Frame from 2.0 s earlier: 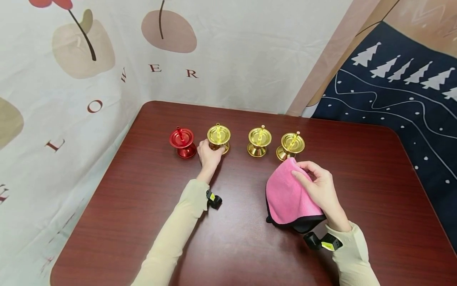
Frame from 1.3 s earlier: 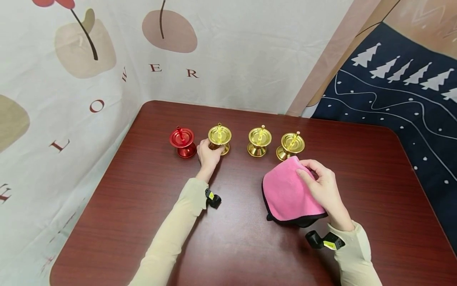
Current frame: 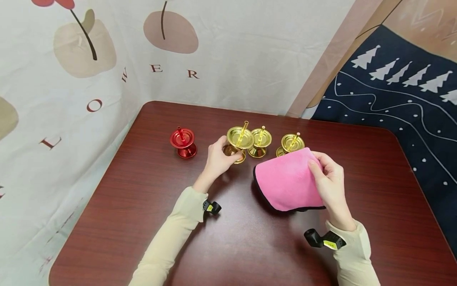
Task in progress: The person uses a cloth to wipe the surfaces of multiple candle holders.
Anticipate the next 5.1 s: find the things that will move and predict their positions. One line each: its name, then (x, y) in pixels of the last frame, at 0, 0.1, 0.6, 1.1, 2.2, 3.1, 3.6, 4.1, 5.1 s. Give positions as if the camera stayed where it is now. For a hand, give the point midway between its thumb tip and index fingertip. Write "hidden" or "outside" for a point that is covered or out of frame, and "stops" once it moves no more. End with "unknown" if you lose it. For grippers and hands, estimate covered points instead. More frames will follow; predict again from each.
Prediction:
gold candle holder: (239, 143) (241, 143) (251, 147) (257, 151) (266, 151) (266, 148) (268, 150) (265, 149) (269, 149)
pink cloth with black edge: (287, 181) (285, 181) (276, 175) (276, 172) (277, 163) (276, 168) (280, 161) (292, 163) (285, 160)
left hand: (231, 149) (233, 150) (240, 154) (248, 156) (255, 155) stops
right hand: (302, 158) (299, 158) (289, 154) (288, 150) (287, 145) (279, 149) (291, 144) (305, 142) (295, 143)

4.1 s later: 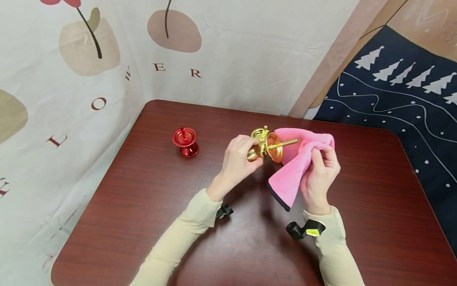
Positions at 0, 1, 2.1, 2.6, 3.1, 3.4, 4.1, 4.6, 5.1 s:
pink cloth with black edge: (295, 163) (288, 160) (278, 164) (288, 168) (285, 168) (289, 164) (291, 172) (278, 181) (283, 171)
right hand: (308, 142) (298, 143) (268, 155) (279, 153) (286, 154) (286, 152) (285, 157) (284, 151) (282, 152)

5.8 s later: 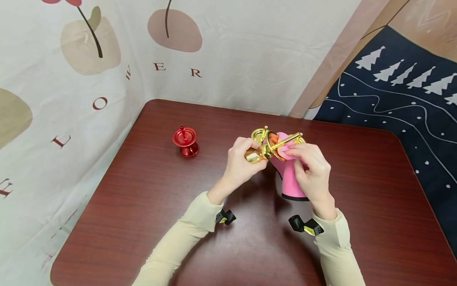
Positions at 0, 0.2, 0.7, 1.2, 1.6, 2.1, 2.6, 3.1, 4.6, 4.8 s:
gold candle holder: (268, 149) (265, 148) (262, 140) (263, 141) (273, 139) (279, 141) (286, 139) (277, 133) stops
pink cloth with black edge: (289, 168) (285, 175) (273, 181) (265, 180) (267, 178) (273, 178) (271, 175) (269, 179) (270, 172) (270, 172)
left hand: (257, 156) (254, 153) (254, 148) (255, 149) (260, 154) (264, 155) (262, 151) (258, 146) stops
right hand: (286, 153) (283, 158) (284, 154) (267, 157) (276, 155) (282, 155) (281, 147) (274, 149) (270, 153) (268, 152)

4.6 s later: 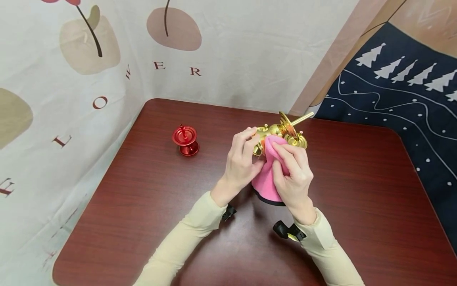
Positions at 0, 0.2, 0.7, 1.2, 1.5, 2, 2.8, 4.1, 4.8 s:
gold candle holder: (277, 131) (277, 131) (276, 131) (288, 142) (284, 136) (277, 135) (269, 130) (267, 132) (261, 137)

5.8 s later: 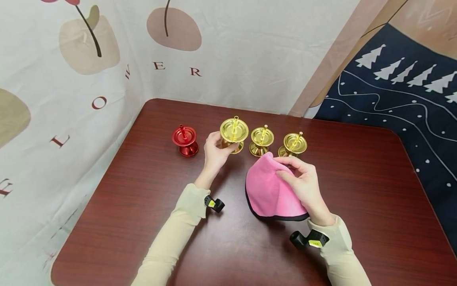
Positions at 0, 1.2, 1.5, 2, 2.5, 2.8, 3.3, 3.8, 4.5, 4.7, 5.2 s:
left hand: (228, 139) (220, 141) (219, 142) (219, 143) (218, 143) (215, 146) (196, 155) (175, 148) (178, 144) stops
right hand: (270, 166) (273, 165) (273, 166) (272, 166) (273, 166) (274, 164) (276, 163) stops

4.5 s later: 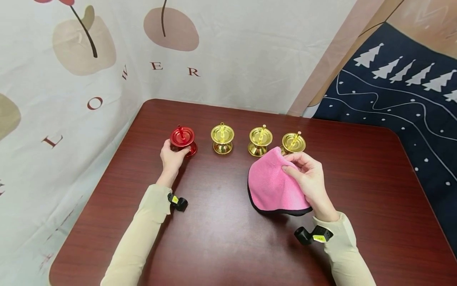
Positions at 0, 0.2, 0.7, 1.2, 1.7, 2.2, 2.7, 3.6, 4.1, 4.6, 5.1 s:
red candle holder: (184, 141) (183, 141) (184, 140) (187, 140) (193, 137) (200, 138) (217, 142) (251, 150) (259, 150) (264, 145) (270, 149)
pink cloth with black edge: (274, 183) (274, 183) (274, 183) (273, 183) (274, 183) (274, 181) (274, 176) (276, 165) (279, 169) (273, 171) (274, 172)
left hand: (176, 144) (177, 145) (178, 145) (181, 143) (185, 143) (191, 145) (207, 149) (238, 157) (246, 155) (251, 150) (257, 153)
right hand: (278, 164) (277, 163) (277, 164) (275, 163) (277, 161) (282, 157) (282, 156) (281, 149) (286, 150) (280, 148) (282, 146)

